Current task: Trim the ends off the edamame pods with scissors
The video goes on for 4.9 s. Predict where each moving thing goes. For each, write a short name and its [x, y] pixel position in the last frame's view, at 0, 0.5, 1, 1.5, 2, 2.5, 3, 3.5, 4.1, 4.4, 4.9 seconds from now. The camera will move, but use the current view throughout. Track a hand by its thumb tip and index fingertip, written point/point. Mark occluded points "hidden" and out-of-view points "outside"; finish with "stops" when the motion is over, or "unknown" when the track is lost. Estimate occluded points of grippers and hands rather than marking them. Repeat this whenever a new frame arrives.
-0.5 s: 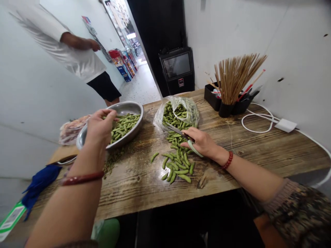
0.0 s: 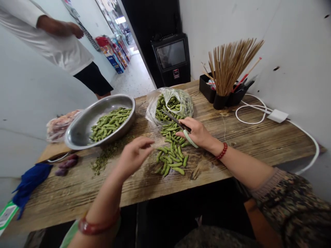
scissors with pale green handles: [182, 127] [181, 129] [180, 129] [178, 132] [176, 137] [176, 138] [175, 139] [176, 138] stops
handful of green edamame pods: [165, 164] [166, 159] [145, 151] [159, 138] [159, 143] [158, 145] [159, 145] [159, 143] [154, 135] [155, 135] [157, 137]
left hand: [154, 147]/[154, 143] [170, 160]/[173, 153] [148, 151]/[148, 151] [165, 135]/[164, 132] [167, 137]/[167, 135] [164, 138]/[164, 136] [166, 138]/[167, 137] [166, 139]/[166, 139] [156, 135]/[154, 133] [158, 136]/[154, 134] [160, 137]/[158, 136]
right hand: [176, 135]/[176, 123] [176, 137]/[175, 125] [175, 137]/[175, 126] [174, 142]/[172, 128] [174, 147]/[168, 132] [174, 150]/[167, 133] [173, 150]/[167, 134] [174, 148]/[169, 136] [173, 145]/[170, 129] [172, 150]/[168, 132] [172, 149]/[168, 133]

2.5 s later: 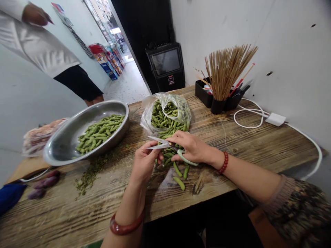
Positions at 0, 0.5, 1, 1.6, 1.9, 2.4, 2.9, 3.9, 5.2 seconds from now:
scissors with pale green handles: [175, 147] [175, 148] [175, 147] [176, 142] [175, 146] [175, 145] [177, 138] [176, 142] [174, 148]
handful of green edamame pods: [156, 156] [156, 156] [156, 154] [151, 145] [152, 145] [155, 147] [145, 144] [149, 148] [151, 151]
left hand: [162, 147]/[162, 145] [164, 147]/[165, 146] [165, 148]/[165, 149] [153, 144]/[150, 142] [155, 145]/[151, 143] [157, 147]/[155, 145] [145, 143]/[143, 141] [156, 147]/[153, 146] [161, 149]/[160, 146]
right hand: [173, 161]/[165, 142] [173, 161]/[166, 143] [173, 158]/[167, 144] [172, 155]/[169, 137] [171, 161]/[167, 140] [171, 160]/[167, 142] [173, 150]/[171, 136] [173, 153]/[169, 138] [172, 158]/[167, 145]

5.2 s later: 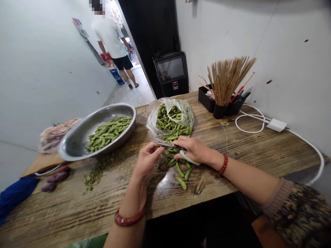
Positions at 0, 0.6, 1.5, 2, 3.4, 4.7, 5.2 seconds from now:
scissors with pale green handles: [177, 149] [177, 148] [177, 147] [177, 147] [177, 147] [180, 141] [180, 141]
left hand: [165, 148]/[164, 146] [156, 144]/[154, 143] [159, 145]/[156, 144] [160, 145]/[157, 144] [159, 144]/[156, 145] [169, 166]/[167, 167] [168, 159]/[169, 160]
right hand: [175, 158]/[171, 146] [175, 158]/[170, 142] [175, 160]/[170, 143] [175, 158]/[171, 145] [174, 157]/[171, 144] [176, 150]/[174, 138] [177, 150]/[175, 138]

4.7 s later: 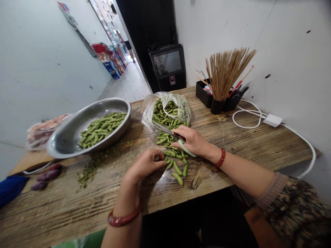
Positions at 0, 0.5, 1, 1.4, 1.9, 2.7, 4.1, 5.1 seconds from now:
scissors with pale green handles: [176, 137] [176, 137] [175, 137] [174, 139] [173, 146] [176, 140] [174, 145] [176, 138]
handful of green edamame pods: hidden [160, 153] [165, 154] [149, 148] [150, 147] [147, 146] [151, 147] [166, 152]
left hand: [165, 163]/[164, 163] [164, 156]/[165, 156] [167, 156]/[170, 155] [159, 144]/[158, 143] [162, 145]/[160, 144] [156, 143]/[154, 143] [159, 144]/[159, 143] [170, 153]/[174, 153]
right hand: [172, 146]/[170, 134] [173, 146]/[171, 134] [173, 147]/[170, 135] [172, 151]/[168, 136] [171, 158]/[165, 141] [172, 152]/[168, 138] [172, 154]/[166, 141] [173, 146]/[170, 135]

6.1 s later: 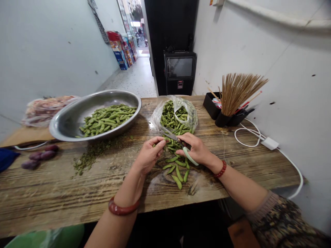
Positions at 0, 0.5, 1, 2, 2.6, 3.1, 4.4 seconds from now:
left hand: [167, 141]/[166, 142] [170, 145]/[169, 143] [170, 146]/[170, 144] [163, 140]/[159, 140] [164, 141]/[162, 140] [168, 145]/[166, 147] [165, 141]/[167, 139]

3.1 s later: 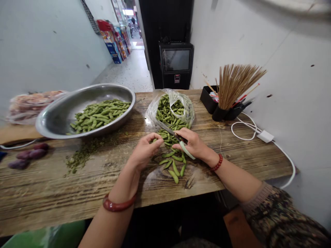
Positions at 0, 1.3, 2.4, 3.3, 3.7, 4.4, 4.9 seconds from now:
left hand: [164, 140]/[162, 143] [160, 136]/[163, 135] [167, 142]/[167, 141] [157, 135]/[155, 134] [159, 137]/[158, 135] [161, 139]/[160, 137] [159, 137]/[157, 137]
right hand: [173, 148]/[172, 134] [173, 149]/[170, 135] [171, 157]/[167, 138] [171, 151]/[169, 133] [171, 153]/[168, 134] [171, 157]/[168, 136] [172, 151]/[169, 136]

